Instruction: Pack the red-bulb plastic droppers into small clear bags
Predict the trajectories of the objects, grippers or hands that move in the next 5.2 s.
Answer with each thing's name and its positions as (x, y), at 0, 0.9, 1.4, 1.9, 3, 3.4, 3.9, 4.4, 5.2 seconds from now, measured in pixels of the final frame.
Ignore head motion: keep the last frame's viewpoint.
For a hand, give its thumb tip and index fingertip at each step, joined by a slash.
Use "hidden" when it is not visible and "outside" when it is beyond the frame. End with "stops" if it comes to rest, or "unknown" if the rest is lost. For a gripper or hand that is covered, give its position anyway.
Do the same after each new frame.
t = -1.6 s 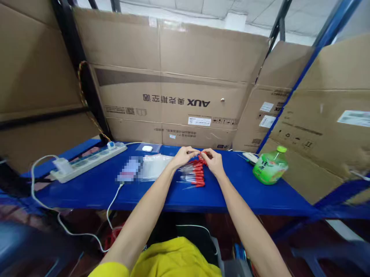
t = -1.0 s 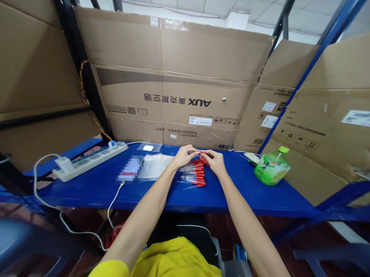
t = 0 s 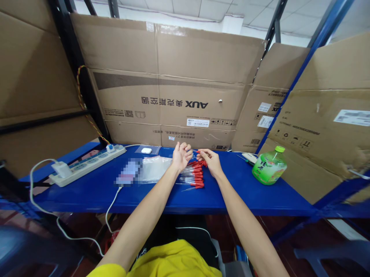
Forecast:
red-bulb plastic dropper: (198, 152) (198, 154) (198, 154) (197, 154) (198, 159) (198, 159) (198, 159) hidden hidden
red-bulb plastic dropper: hidden hidden hidden hidden hidden (210, 158) (209, 155) (201, 153) (199, 155)
left hand: (180, 140)/(183, 149) (182, 140)/(184, 150) (183, 141)/(185, 150) (179, 141)/(184, 147) (187, 154)/(189, 154) (194, 154)/(194, 158) (191, 150)/(191, 154) (198, 152)/(200, 155) (198, 155)/(200, 159)
right hand: (200, 152)/(198, 151) (199, 154)/(200, 154) (199, 154)/(199, 154) (199, 155)/(198, 155) (204, 164)/(206, 163) (206, 158)/(210, 159) (207, 155)/(206, 156) (201, 155)/(201, 153) (200, 155)/(200, 155)

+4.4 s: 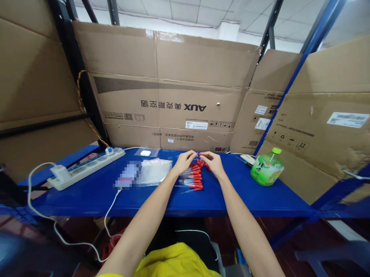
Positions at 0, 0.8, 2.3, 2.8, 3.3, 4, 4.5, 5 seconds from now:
left hand: (197, 154)/(199, 157) (197, 157)/(199, 161) (178, 145)/(180, 152) stops

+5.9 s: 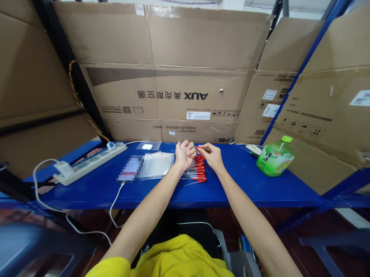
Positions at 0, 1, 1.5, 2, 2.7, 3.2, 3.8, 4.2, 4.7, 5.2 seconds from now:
red-bulb plastic dropper: (197, 148) (198, 147) (196, 158) (200, 153) hidden hidden hidden hidden hidden hidden
red-bulb plastic dropper: hidden hidden hidden hidden (212, 154) (205, 145) (202, 147) (201, 147) stops
left hand: (182, 140)/(185, 146) (182, 140)/(186, 146) (186, 146)/(188, 147) (191, 154)/(190, 155) (195, 145)/(194, 149) (201, 146)/(204, 148) (201, 148)/(203, 150) stops
right hand: (198, 149)/(199, 149) (198, 148)/(199, 148) (195, 159)/(197, 160) (216, 152)/(216, 150) (211, 156)/(211, 157) (205, 147)/(204, 146) (203, 149)/(203, 148) (203, 149)/(202, 149) (202, 148)/(202, 149) (200, 152)/(200, 150)

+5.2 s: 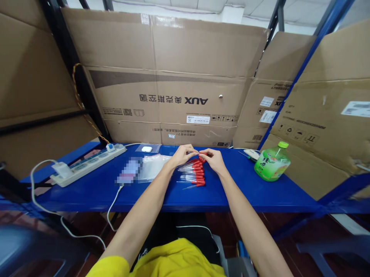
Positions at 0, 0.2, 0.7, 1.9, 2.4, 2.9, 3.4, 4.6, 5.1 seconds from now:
left hand: (199, 154)/(200, 154) (198, 154)/(200, 155) (198, 152)/(197, 151) (180, 138)/(182, 146) (180, 140)/(182, 147) (180, 140)/(183, 147) (181, 140)/(183, 147) (178, 141)/(182, 146) (177, 140)/(181, 147)

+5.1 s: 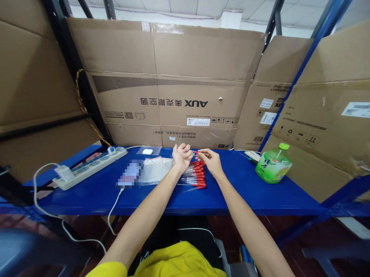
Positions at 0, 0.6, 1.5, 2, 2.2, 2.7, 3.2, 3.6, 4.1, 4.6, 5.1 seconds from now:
red-bulb plastic dropper: (196, 152) (196, 153) (195, 154) (199, 150) (197, 159) (200, 159) (200, 159) (200, 159) (200, 159) hidden hidden
red-bulb plastic dropper: hidden hidden hidden hidden hidden hidden (213, 159) (214, 160) (214, 154) (199, 148) (201, 146)
clear dropper tube: hidden hidden hidden hidden hidden hidden hidden hidden (192, 150) (196, 148) (198, 146)
left hand: (178, 143)/(181, 149) (178, 143)/(182, 150) (181, 143)/(183, 151) (182, 142)/(187, 145) (185, 150)/(186, 150) (188, 159)/(189, 157) (183, 159)/(188, 157) (187, 157)/(186, 157) (193, 152)/(190, 155) (197, 150)/(198, 150) (199, 147)/(201, 148)
right hand: (198, 154)/(198, 152) (197, 154)/(198, 154) (196, 155)/(196, 155) (203, 152)/(203, 152) (200, 157)/(198, 158) (214, 157)/(212, 157) (215, 162)/(212, 158) (214, 163)/(212, 160) (213, 155)/(211, 155) (199, 146)/(201, 147) (200, 147)/(201, 147)

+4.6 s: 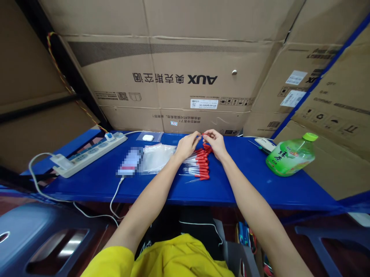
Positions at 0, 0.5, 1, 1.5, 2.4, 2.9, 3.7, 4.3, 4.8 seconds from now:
left hand: (201, 137)/(201, 137) (203, 135)/(205, 135) (199, 138)/(202, 137) (200, 142)/(202, 143) (201, 140)/(203, 142) (201, 142)/(203, 143) (194, 130)/(196, 133) (180, 127)/(188, 137) (182, 130)/(189, 138)
right hand: (203, 134)/(205, 134) (205, 134)/(205, 134) (200, 137)/(201, 137) (200, 141)/(201, 141) (203, 141)/(203, 139) (202, 142)/(202, 140) (205, 139)/(205, 138) (201, 141)/(202, 138) (201, 141)/(202, 141)

